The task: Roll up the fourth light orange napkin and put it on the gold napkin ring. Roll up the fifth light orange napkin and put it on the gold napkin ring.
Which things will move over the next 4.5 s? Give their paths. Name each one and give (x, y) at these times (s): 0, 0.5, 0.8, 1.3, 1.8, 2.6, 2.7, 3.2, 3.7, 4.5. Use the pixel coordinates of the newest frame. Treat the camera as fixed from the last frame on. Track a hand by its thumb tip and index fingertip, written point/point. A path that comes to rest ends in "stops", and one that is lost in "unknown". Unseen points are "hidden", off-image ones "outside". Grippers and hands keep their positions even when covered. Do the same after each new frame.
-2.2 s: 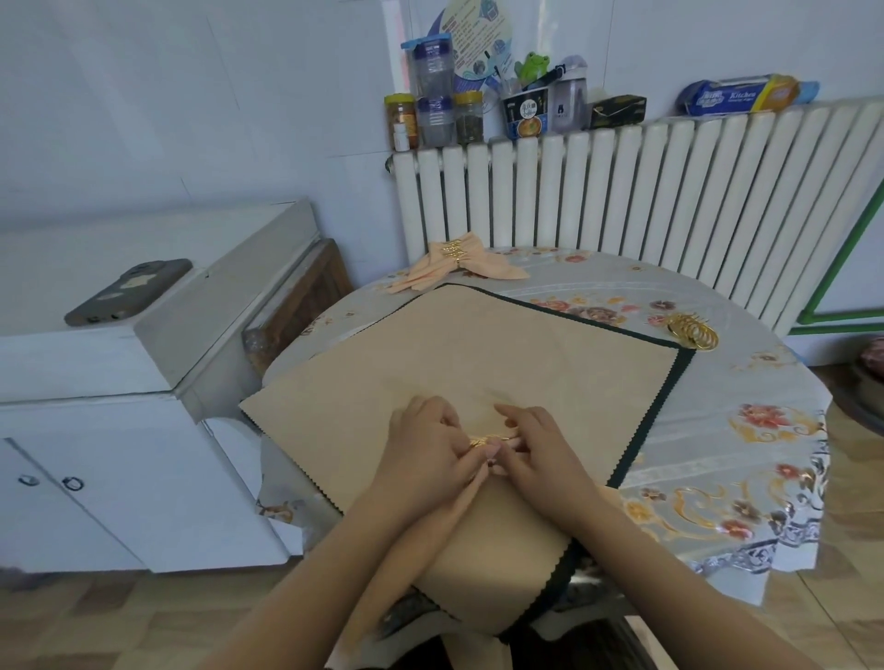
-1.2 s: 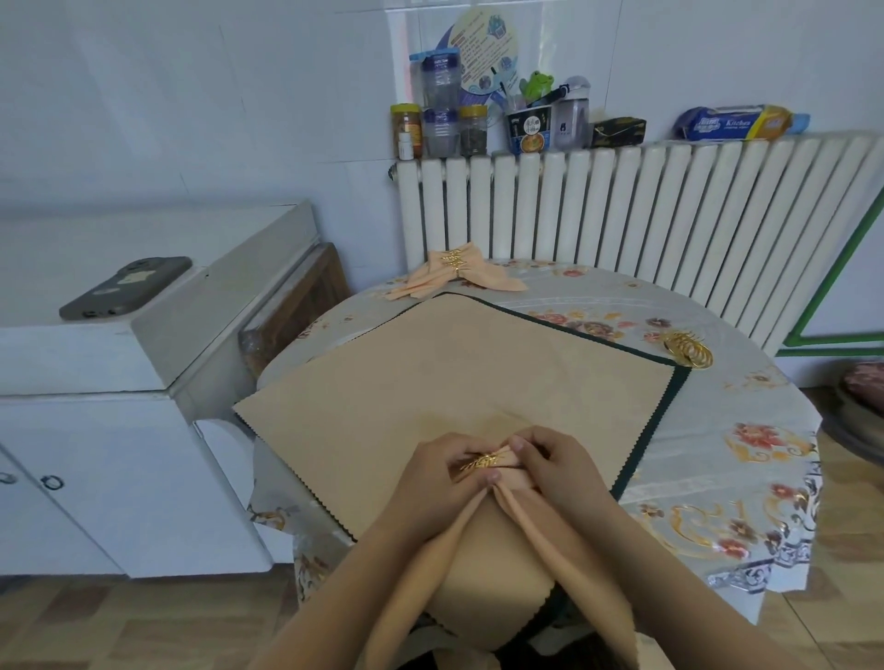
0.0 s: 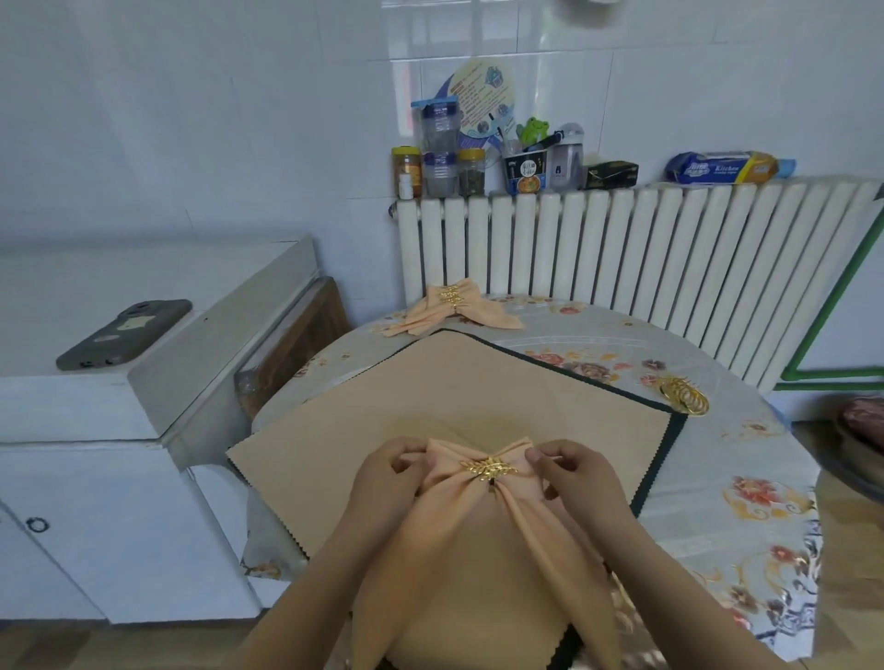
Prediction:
light orange napkin: (486, 483) (477, 327) (463, 293) (457, 306) (457, 316) stops
gold napkin ring: (488, 468) (477, 314) (464, 285) (459, 298) stops
light orange napkin: (456, 421) (456, 421) (456, 421) (456, 421) (456, 421) (456, 421) (456, 421) (462, 471) (462, 475) (461, 455)
left hand: (427, 455)/(432, 448) (458, 321)/(443, 305) (454, 307)/(440, 275) (442, 318)/(437, 294) (438, 320)/(434, 303) (448, 382)/(442, 360) (444, 416)/(441, 400) (450, 613)/(439, 514) (449, 599)/(447, 519) (404, 497)/(390, 524)
right hand: (530, 450)/(528, 458) (503, 312)/(504, 311) (479, 283)/(486, 277) (467, 312)/(474, 301) (467, 317)/(478, 299) (477, 381)/(475, 356) (483, 413)/(479, 385) (523, 618)/(500, 515) (506, 575)/(515, 567) (510, 502)/(521, 505)

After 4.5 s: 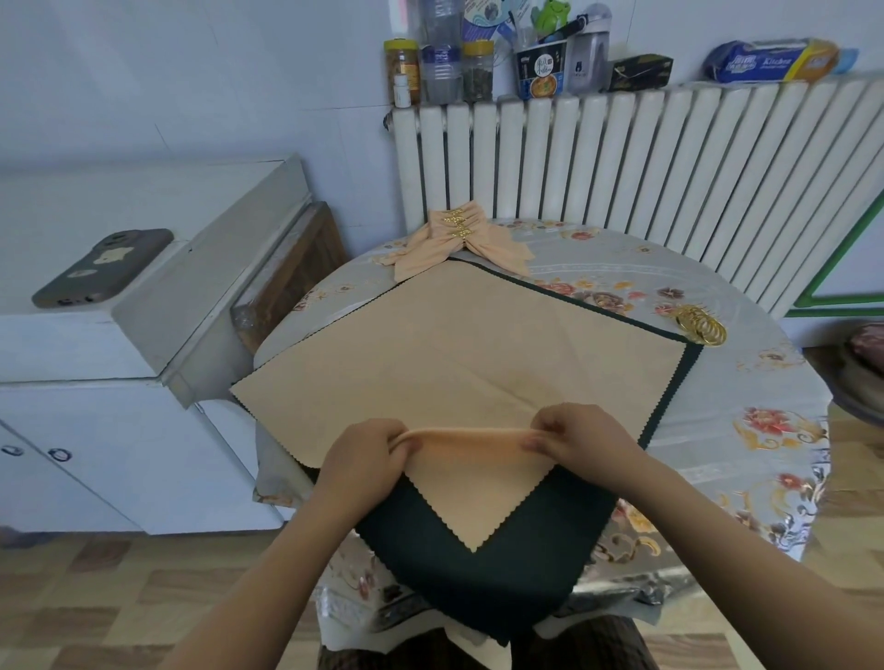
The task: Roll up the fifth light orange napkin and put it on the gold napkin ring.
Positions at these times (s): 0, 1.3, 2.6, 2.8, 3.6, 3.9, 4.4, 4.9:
light orange napkin: (467, 387) (469, 417) (463, 367) (465, 363) (462, 354) (463, 355) (465, 353) (465, 362)
left hand: (412, 433)/(399, 459) (431, 375)/(429, 385) (446, 300)/(444, 298) (448, 300)/(444, 297) (454, 304)/(456, 306) (468, 311)/(463, 299) (456, 322)/(467, 317) (464, 329)/(466, 320)
right hand: (519, 436)/(531, 440) (467, 338)/(485, 362) (483, 293)/(479, 299) (482, 296)/(478, 300) (479, 298)/(472, 300) (463, 306)/(465, 302) (477, 315)/(474, 318) (466, 321)/(475, 317)

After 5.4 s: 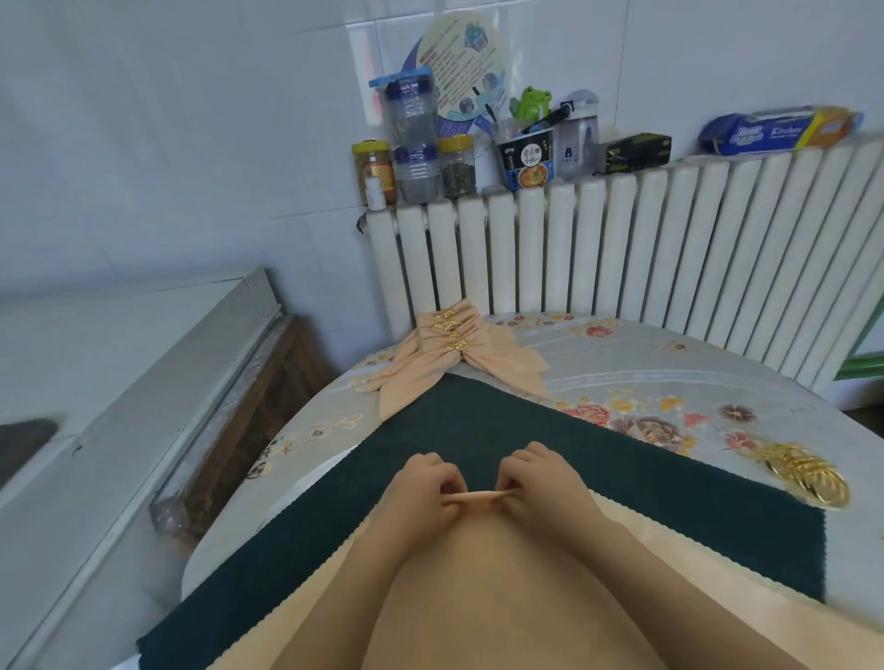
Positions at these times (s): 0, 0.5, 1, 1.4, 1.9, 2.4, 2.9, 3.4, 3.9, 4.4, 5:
light orange napkin: (490, 580) (489, 613) (492, 628) (499, 646) (503, 654) outside outside outside outside outside outside
left hand: (458, 497)/(467, 497) (470, 533)/(460, 534) (461, 543)/(458, 542) (460, 576)/(451, 596) (460, 588)/(455, 581) (464, 641)/(460, 611) outside outside outside outside outside
right hand: (501, 488)/(500, 496) (502, 518)/(508, 523) (512, 525)/(510, 525) (519, 552)/(531, 569) (529, 574)/(532, 568) (539, 614)/(530, 582) outside outside outside outside outside

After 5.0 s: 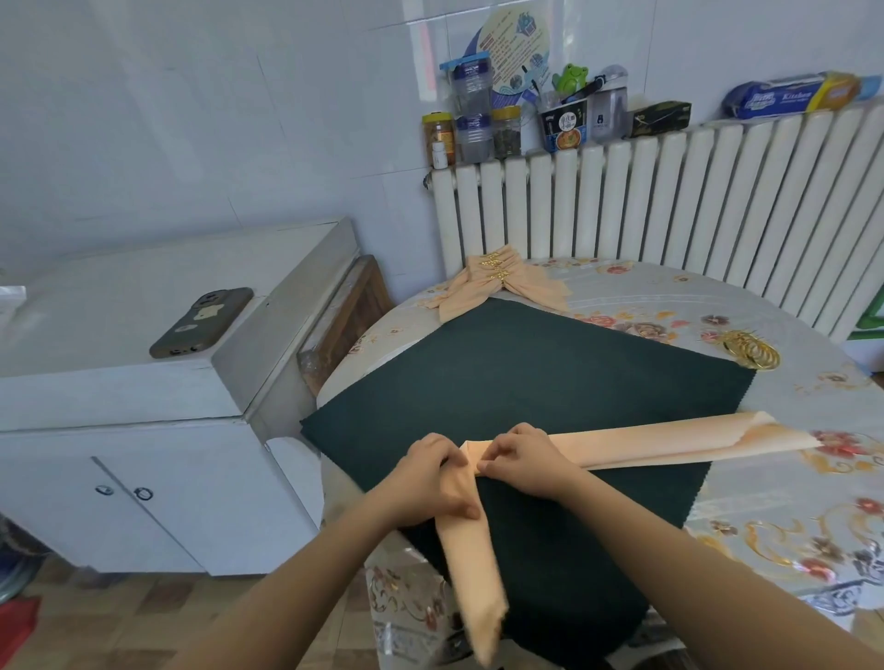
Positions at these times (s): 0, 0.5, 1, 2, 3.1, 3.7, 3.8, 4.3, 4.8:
light orange napkin: (546, 455) (536, 456) (555, 470) (544, 472) (510, 465) (526, 461) (525, 457) (520, 454) (516, 456)
left hand: (481, 509)/(470, 458) (452, 471)/(470, 436) (496, 470)/(507, 438) (511, 464)/(513, 454) (491, 443)/(496, 423) (516, 477)/(526, 433) (515, 474)/(527, 434) (498, 459)/(517, 417) (503, 444)/(521, 412)
right hand: (476, 460)/(479, 460) (479, 469)/(487, 481) (509, 451)/(520, 455) (546, 439)/(552, 435) (520, 435)/(524, 436) (542, 479)/(551, 476) (546, 474)/(553, 473) (526, 456)/(521, 460) (537, 460)/(524, 450)

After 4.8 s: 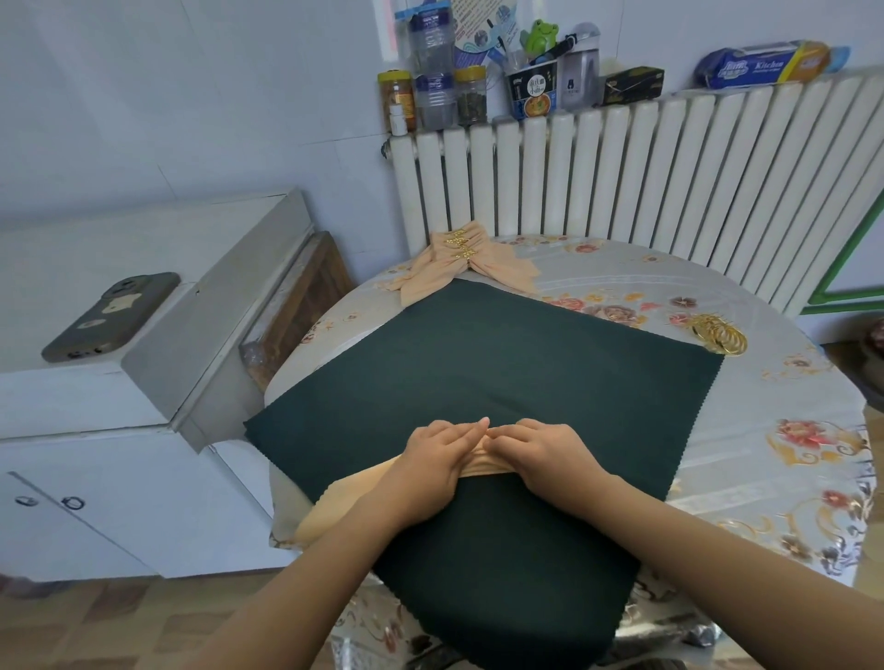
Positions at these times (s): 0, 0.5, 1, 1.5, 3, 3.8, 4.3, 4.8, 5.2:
light orange napkin: (481, 457) (483, 455) (486, 453) (486, 449) (568, 346) (553, 359) (545, 378) (558, 407) (552, 428)
gold napkin ring: hidden hidden hidden hidden (728, 338) (722, 352) (663, 403) (603, 408) (599, 425)
left hand: (467, 445)/(487, 409) (478, 443)/(491, 414) (480, 455)/(488, 428) (491, 465)/(489, 430) (572, 346)/(583, 330) (531, 374)/(544, 353) (528, 387)/(545, 356) (555, 413)/(569, 393) (542, 434)/(558, 412)
right hand: (503, 459)/(489, 450) (490, 453)/(492, 453) (492, 447)/(493, 443) (500, 446)/(496, 450) (720, 341)/(754, 332) (696, 363)/(712, 361) (643, 434)/(648, 392) (574, 425)/(596, 388) (571, 452)/(568, 404)

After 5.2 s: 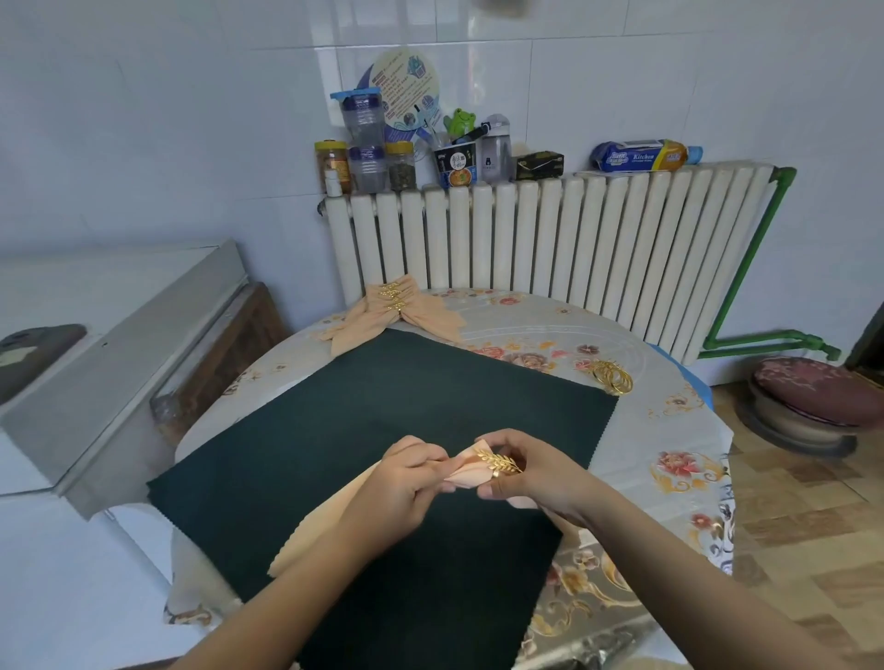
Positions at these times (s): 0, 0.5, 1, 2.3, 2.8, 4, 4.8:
light orange napkin: (459, 471) (458, 508) (459, 508) (462, 514) (424, 516) (427, 519) (424, 525)
gold napkin ring: (500, 466) (495, 501) (497, 502) (451, 500) (441, 502) (449, 498) (439, 497)
left hand: (449, 478)/(464, 455) (454, 504)/(480, 470) (468, 508)/(494, 480) (459, 526)/(462, 486) (417, 508)/(419, 479) (417, 514)/(404, 527) (416, 514)/(420, 492)
right hand: (474, 493)/(473, 446) (476, 528)/(484, 487) (477, 533)/(494, 497) (488, 516)/(491, 498) (435, 511)/(436, 467) (448, 502)/(439, 486) (442, 494)/(438, 463)

